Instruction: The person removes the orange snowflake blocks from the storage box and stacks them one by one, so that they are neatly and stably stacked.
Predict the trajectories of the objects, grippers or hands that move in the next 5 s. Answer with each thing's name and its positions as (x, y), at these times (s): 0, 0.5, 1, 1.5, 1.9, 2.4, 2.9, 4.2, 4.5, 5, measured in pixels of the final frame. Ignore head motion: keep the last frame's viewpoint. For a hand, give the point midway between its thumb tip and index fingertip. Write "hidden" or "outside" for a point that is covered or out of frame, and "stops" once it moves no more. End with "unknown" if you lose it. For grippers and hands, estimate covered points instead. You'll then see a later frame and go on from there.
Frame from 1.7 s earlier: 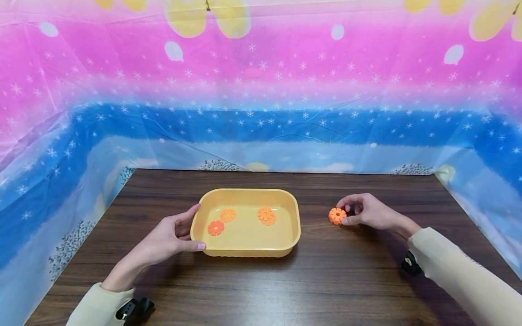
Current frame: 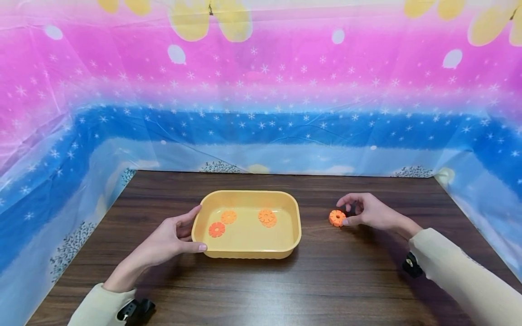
orange snowflake block: (266, 216) (266, 216) (266, 216) (266, 216) (266, 216) (263, 215) (258, 219) (245, 225) stops
orange snowflake block: (269, 222) (269, 222) (269, 222) (269, 222) (269, 222) (265, 223) (261, 225) (249, 231) stops
right hand: (331, 212) (310, 209) (278, 210) (258, 210) (254, 214) (255, 215) (253, 219) (241, 223) stops

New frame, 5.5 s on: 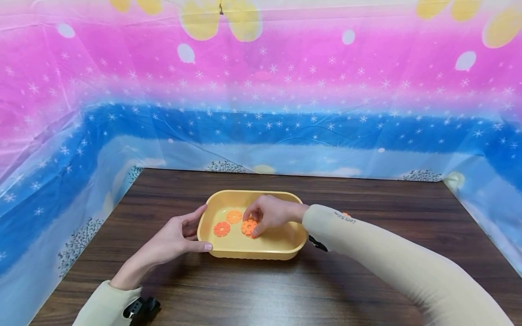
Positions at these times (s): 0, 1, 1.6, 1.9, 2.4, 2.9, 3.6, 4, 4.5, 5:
orange snowflake block: (250, 226) (254, 217) (269, 211) (284, 208) (315, 208) (343, 213) (347, 217) stops
right hand: (245, 227) (248, 216) (263, 209) (278, 207) (306, 207) (334, 212) (338, 214) stops

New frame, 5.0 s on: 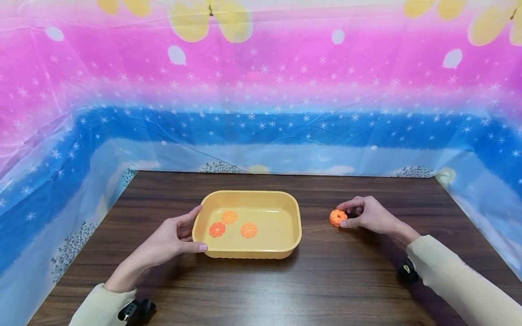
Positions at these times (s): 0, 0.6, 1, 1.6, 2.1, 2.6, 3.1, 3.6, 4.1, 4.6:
right hand: (331, 214) (325, 213) (307, 215) (269, 212) (253, 218) (243, 222) (244, 227) stops

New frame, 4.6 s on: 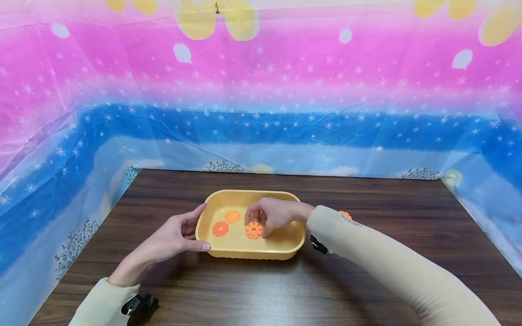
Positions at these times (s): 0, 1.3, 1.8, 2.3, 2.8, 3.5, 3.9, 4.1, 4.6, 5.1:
orange snowflake block: (254, 230) (251, 223) (264, 218) (286, 214) (313, 210) (342, 213) (345, 216) stops
right hand: (251, 228) (248, 221) (260, 215) (282, 212) (307, 209) (333, 211) (337, 213) stops

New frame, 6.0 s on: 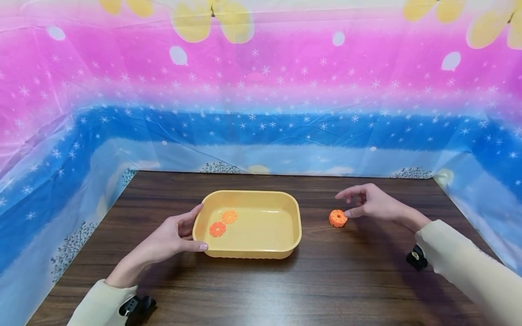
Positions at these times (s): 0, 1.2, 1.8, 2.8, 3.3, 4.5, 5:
dark orange snowflake block: (218, 229) (218, 229) (218, 229) (217, 229) (219, 227) (217, 220) (224, 210)
right hand: (331, 205) (230, 206) (215, 219) (215, 225) (218, 225) (217, 218) (222, 207)

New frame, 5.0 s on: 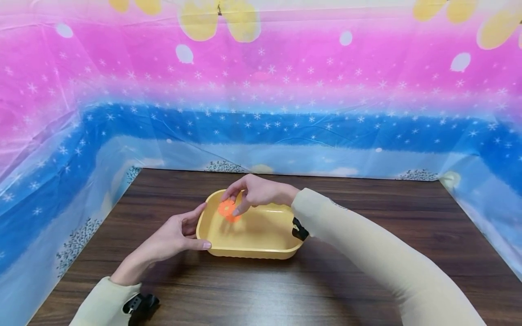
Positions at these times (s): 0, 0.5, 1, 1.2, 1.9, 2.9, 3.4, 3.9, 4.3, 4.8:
dark orange snowflake block: (228, 209) (252, 201) (279, 201) (291, 201) (325, 208) (345, 216) stops
right hand: (226, 206) (249, 200) (275, 200) (286, 201) (318, 207) (338, 214) (337, 214) (337, 214) (333, 211) (307, 207)

